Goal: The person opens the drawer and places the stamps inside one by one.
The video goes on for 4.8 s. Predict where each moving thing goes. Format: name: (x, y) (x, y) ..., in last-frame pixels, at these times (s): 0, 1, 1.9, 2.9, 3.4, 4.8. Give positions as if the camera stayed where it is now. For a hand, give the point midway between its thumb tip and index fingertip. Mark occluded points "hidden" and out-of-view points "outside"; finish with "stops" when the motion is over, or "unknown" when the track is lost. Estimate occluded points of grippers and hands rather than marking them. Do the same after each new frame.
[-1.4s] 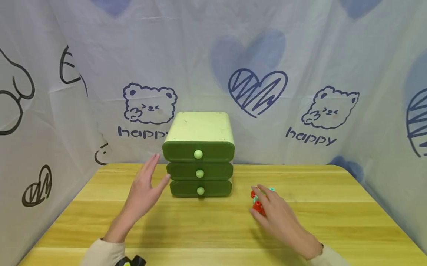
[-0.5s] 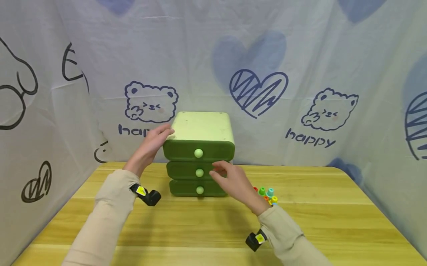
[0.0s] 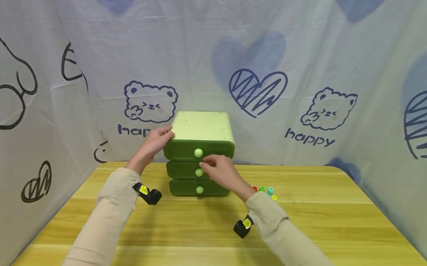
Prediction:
green drawer with round knob: (199, 149) (199, 148) (198, 153) (197, 166) (197, 173) (196, 178)
right hand: (200, 161) (194, 155) (194, 160) (193, 178) (193, 187) (213, 195)

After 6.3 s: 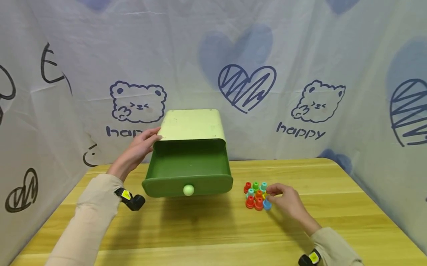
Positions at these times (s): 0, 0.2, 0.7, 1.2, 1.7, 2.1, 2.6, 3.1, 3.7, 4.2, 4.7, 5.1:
blue stamp: (268, 205) (268, 204) (270, 206) (270, 205) (268, 188) (259, 178) (252, 169) (243, 156) (224, 143) (200, 150) (185, 158) (184, 164)
right hand: (262, 192) (262, 195) (264, 199) (264, 199) (262, 183) (253, 173) (246, 166) (239, 154) (220, 142) (197, 149) (182, 157) (182, 161)

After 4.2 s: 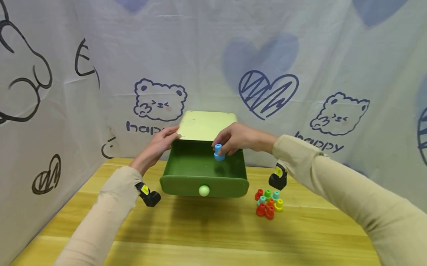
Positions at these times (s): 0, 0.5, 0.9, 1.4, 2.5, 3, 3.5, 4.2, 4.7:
blue stamp: (219, 152) (202, 158) (201, 164) stops
right hand: (214, 151) (199, 157) (198, 161) (195, 161) (210, 153) (235, 149) (256, 150) (267, 186) (267, 200)

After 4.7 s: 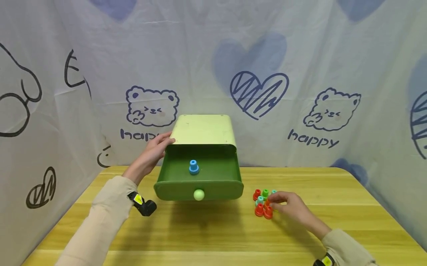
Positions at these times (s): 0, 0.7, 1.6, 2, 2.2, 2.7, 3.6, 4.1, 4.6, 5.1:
red stamp: (268, 213) (268, 213) (271, 206) (269, 191) (266, 186) (263, 172) (253, 152) (237, 150) (221, 162) (214, 167)
right hand: (265, 200) (263, 206) (266, 200) (262, 185) (260, 180) (258, 168) (249, 150) (234, 145) (218, 159) (211, 165)

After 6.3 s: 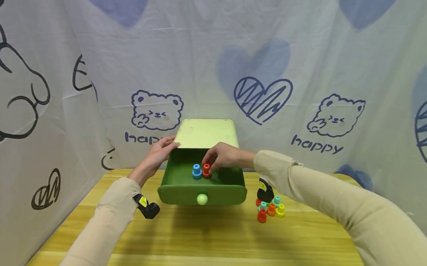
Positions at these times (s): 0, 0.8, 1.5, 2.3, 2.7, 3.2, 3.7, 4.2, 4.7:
red stamp: (262, 216) (262, 216) (262, 216) (262, 216) (262, 217) (262, 219) (260, 214) (260, 198) (260, 180)
right hand: (206, 167) (231, 155) (263, 186) (259, 204) (258, 209) (256, 212) (256, 207) (256, 192) (256, 175)

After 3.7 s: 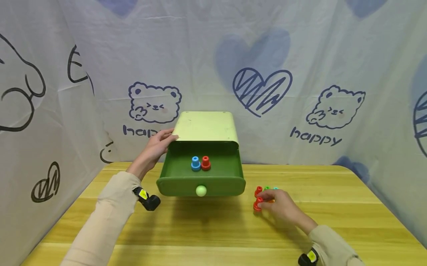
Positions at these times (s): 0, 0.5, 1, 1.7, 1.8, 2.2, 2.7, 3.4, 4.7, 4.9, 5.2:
red stamp: (258, 205) (259, 189) (259, 171) (253, 154) (252, 152) (245, 148) (232, 151) (221, 162) (214, 163) stops
right hand: (254, 198) (255, 184) (255, 167) (249, 151) (248, 149) (241, 147) (229, 150) (219, 159) (213, 159) (215, 156) (215, 151)

